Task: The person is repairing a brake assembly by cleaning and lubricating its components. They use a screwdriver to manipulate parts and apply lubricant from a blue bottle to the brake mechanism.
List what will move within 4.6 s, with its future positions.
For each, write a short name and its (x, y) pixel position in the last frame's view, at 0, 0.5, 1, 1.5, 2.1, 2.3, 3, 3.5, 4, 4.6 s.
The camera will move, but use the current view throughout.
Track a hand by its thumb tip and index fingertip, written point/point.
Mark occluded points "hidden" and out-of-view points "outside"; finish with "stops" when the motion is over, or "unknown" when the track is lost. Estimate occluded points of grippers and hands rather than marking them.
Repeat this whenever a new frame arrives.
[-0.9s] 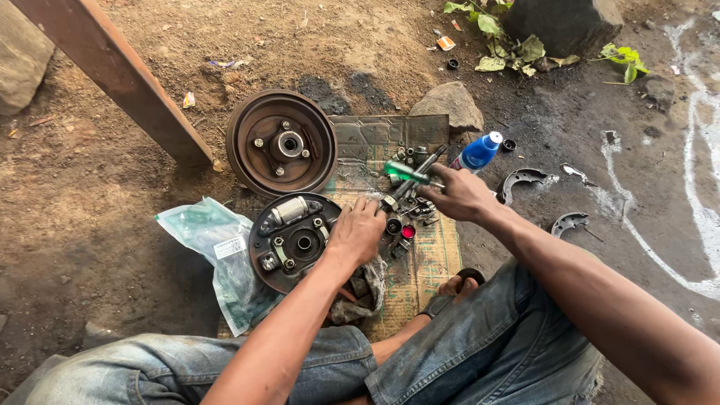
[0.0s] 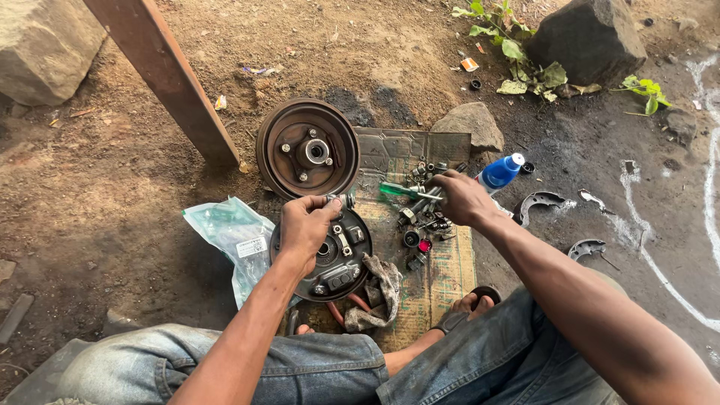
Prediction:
small metal piston with black rubber seal: (341, 200) (346, 208) (345, 205) (344, 206) (368, 220) (369, 220) (376, 218) (362, 213) (367, 214) (382, 226)
left hand: (339, 203)/(337, 206) (346, 210)/(344, 210) (343, 208)/(341, 208) (342, 210)/(341, 210) (363, 223)/(364, 223) (363, 223)/(365, 221) (369, 219)/(367, 215) (353, 209)/(351, 208) (359, 213)/(358, 214) (360, 226)/(367, 218)
right hand: (445, 201)/(428, 184) (457, 243)/(425, 231) (458, 250)/(424, 235) (449, 244)/(429, 229) (404, 253)/(374, 215) (406, 248)/(371, 206) (398, 246)/(380, 210) (395, 248)/(366, 212) (398, 244)/(371, 200) (398, 261)/(380, 240)

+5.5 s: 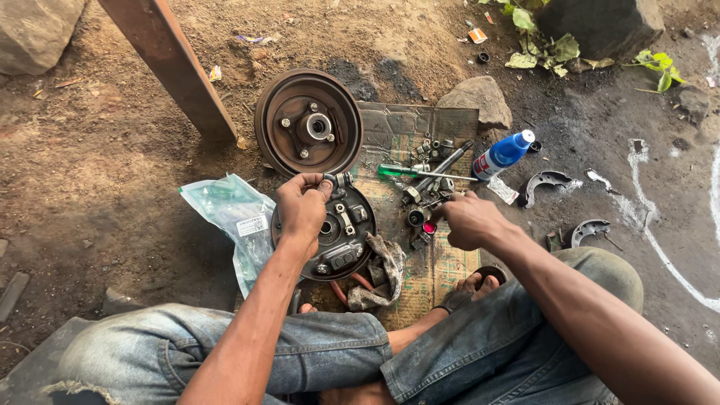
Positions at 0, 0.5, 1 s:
small metal piston with black rubber seal: (339, 181) (329, 177) (296, 160)
left hand: (328, 182)/(328, 179) (322, 179)/(321, 177) (288, 165)/(289, 165)
right hand: (462, 236)/(432, 222) (457, 240)/(428, 227) (391, 172)/(380, 184)

